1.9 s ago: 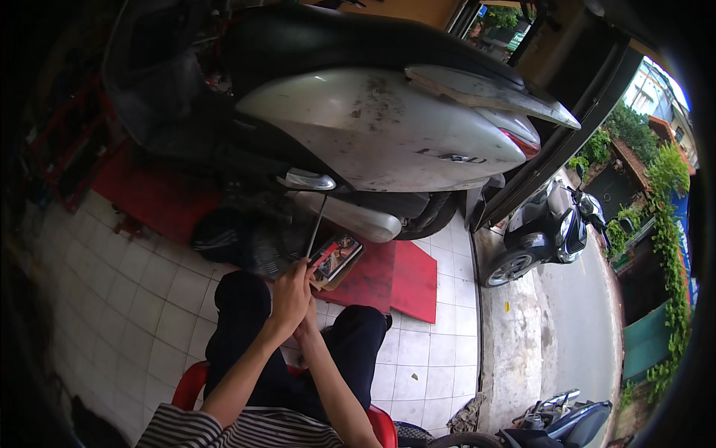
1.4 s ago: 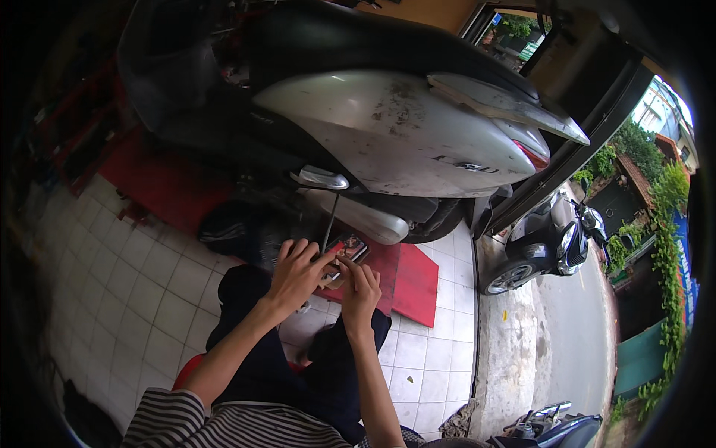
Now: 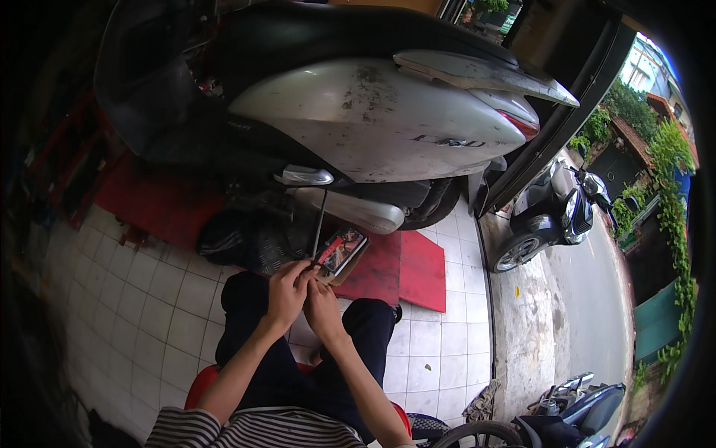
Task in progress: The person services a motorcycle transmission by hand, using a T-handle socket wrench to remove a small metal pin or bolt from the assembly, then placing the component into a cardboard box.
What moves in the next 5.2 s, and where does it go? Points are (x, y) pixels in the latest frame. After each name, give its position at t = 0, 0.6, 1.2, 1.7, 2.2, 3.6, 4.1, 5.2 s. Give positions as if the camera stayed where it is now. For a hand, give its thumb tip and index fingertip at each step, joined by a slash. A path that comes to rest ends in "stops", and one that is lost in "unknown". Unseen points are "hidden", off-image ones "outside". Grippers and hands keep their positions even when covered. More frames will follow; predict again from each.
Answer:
T-handle socket wrench: (318, 233) (320, 231) (318, 232) (311, 234) (316, 232) (320, 237) (320, 231) (311, 218)
left hand: (314, 271)/(312, 260) (308, 275)/(311, 253) (318, 265)/(313, 258) (277, 258)/(273, 252) (294, 273)/(296, 272) (310, 284)/(312, 261) (313, 274)/(275, 245) (293, 266)/(297, 247)
right hand: (309, 295)/(306, 277) (334, 284)/(340, 269) (290, 308)/(287, 286) (289, 285)/(282, 272) (296, 270)/(291, 253) (360, 272)/(366, 262) (335, 286)/(334, 279) (329, 261)/(333, 251)

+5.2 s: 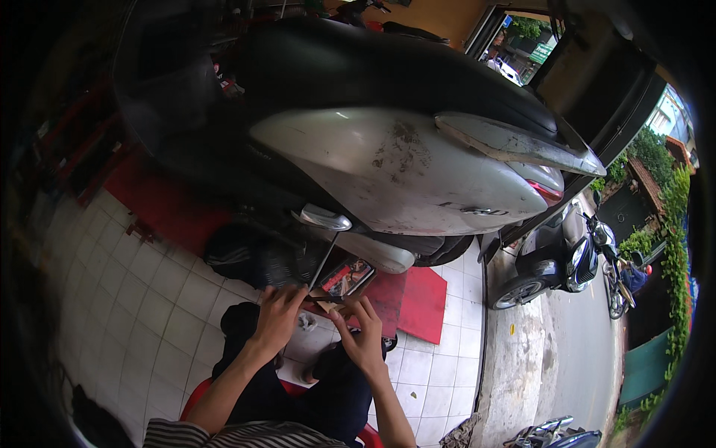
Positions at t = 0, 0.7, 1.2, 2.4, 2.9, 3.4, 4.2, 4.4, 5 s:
left hand: (299, 306)/(304, 289) (307, 304)/(273, 282) (311, 318)/(332, 302) (311, 320)/(310, 304) (317, 320)/(282, 287) (306, 314)/(306, 304) (317, 309)/(288, 292) (315, 314)/(297, 297) (316, 313)/(301, 284)
right hand: (335, 311)/(340, 301) (333, 325)/(332, 316) (378, 302)/(371, 293) (322, 278)/(314, 289) (317, 280)/(310, 283) (315, 282)/(313, 278) (340, 321)/(338, 309) (321, 327)/(322, 311) (340, 325)/(338, 313)

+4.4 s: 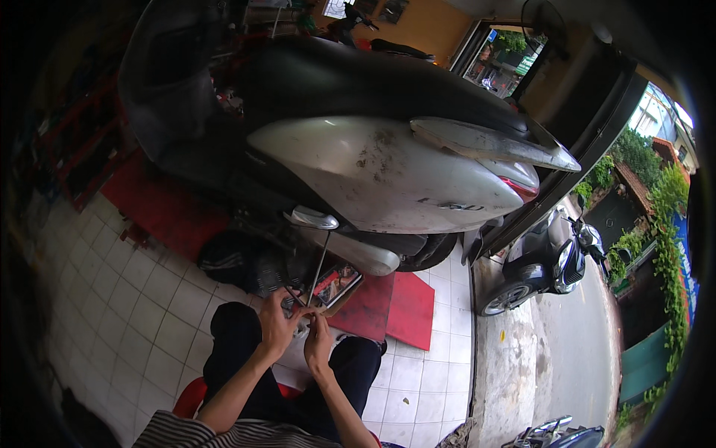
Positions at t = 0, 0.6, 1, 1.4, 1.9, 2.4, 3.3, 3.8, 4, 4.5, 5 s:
T-handle socket wrench: (319, 269) (317, 266) (306, 267) (315, 278) (325, 335) (320, 334) (314, 337) (337, 324) (335, 324) (336, 314) (329, 304)
left hand: (306, 308)/(289, 291) (307, 307)/(293, 276) (283, 304)/(261, 282) (281, 308)/(277, 307) (313, 370)/(314, 361) (263, 326)/(261, 322) (265, 329)/(262, 324) (284, 342)/(285, 332) (285, 348)/(285, 338) (287, 349)/(286, 342) (287, 350)/(286, 344)
right hand: (312, 323)/(313, 308) (330, 319)/(328, 308) (307, 320)/(307, 316) (309, 335)/(307, 333) (297, 364)/(301, 357) (316, 347)/(311, 353) (315, 345)/(312, 354) (346, 325)/(345, 339) (345, 327)/(345, 339) (344, 308)/(349, 318) (334, 299)/(339, 302)

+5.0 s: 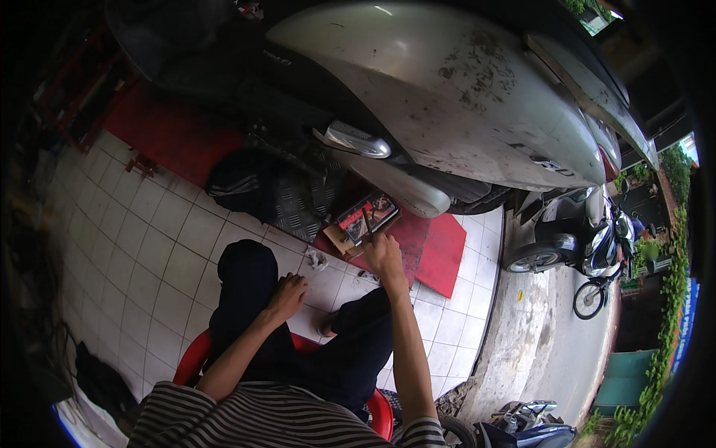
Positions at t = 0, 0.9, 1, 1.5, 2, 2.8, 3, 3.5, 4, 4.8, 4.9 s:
T-handle socket wrench: (360, 246) (352, 247) (352, 246) (351, 238) (356, 241) (350, 234) (343, 226) (341, 222) (344, 225) (381, 289) (378, 312)
left hand: (305, 293)/(305, 286) (307, 294)/(307, 286) (307, 292)/(308, 284) (327, 255)/(340, 244) (328, 262)/(336, 247) (323, 254)/(332, 244) (321, 250)/(332, 243) (323, 253)/(334, 242) (325, 244)/(326, 240) (296, 275)/(302, 270) (299, 279)/(305, 271)
right hand: (368, 241)/(373, 244) (361, 232)/(365, 233) (362, 229)/(367, 232) (361, 222)/(364, 227) (366, 220)/(369, 226) (345, 221)/(356, 219) (345, 217)/(351, 217) (344, 204)/(347, 205) (351, 201)/(352, 206) (411, 333)/(397, 318) (402, 363)/(388, 347)

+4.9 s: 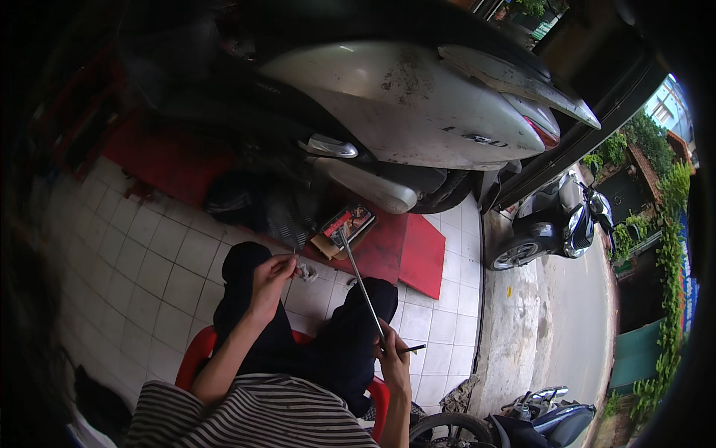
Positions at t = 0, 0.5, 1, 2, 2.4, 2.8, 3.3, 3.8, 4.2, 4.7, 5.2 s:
T-handle socket wrench: (362, 288) (338, 317) (340, 317) (339, 328) (340, 327) (362, 272) (371, 233) (374, 224) (371, 211) (371, 217) (362, 218)
small metal bolt: (295, 250) (311, 236) (311, 240) (339, 246) (352, 243) (373, 206) (377, 179) (376, 178) hidden hidden hidden
left hand: (292, 262)/(297, 257) (309, 256)/(315, 242) (318, 259)/(324, 249) (338, 267)/(344, 268) (354, 272)/(353, 255) (378, 228)/(373, 216) (384, 189)/(376, 183) (378, 194)/(375, 189) (345, 259)/(341, 253) (355, 253)/(356, 244) (339, 255)/(326, 230)
right hand: (391, 331)/(377, 321) (364, 375)/(356, 362) (366, 376)/(358, 363) (336, 385)/(331, 376) (315, 378)/(314, 367) (342, 315)/(338, 318) (363, 254)/(357, 264) (373, 245)/(365, 255) (372, 237)/(363, 238) (358, 285)/(383, 268) (339, 260)/(331, 261)

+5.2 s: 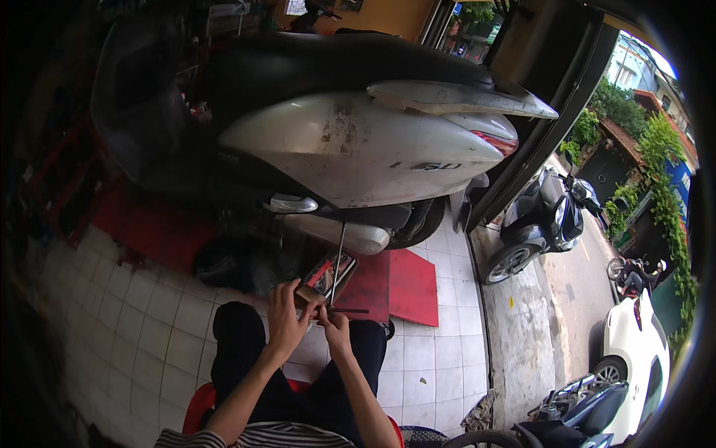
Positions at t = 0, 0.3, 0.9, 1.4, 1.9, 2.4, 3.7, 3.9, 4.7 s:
left hand: (319, 304)/(302, 282) (317, 302)/(319, 298) (338, 296)/(345, 297) (346, 299)/(339, 299) (352, 295)/(346, 297) (341, 294)/(346, 297) (348, 293)/(345, 298) (351, 291)/(349, 295) (353, 284)/(348, 292)
right hand: (323, 308)/(316, 310) (332, 306)/(327, 305) (345, 304)/(339, 301) (375, 309)/(374, 307) (347, 313)/(357, 305) (358, 312)/(357, 308) (339, 324)/(369, 305) (338, 323)/(366, 306) (330, 323)/(345, 309)

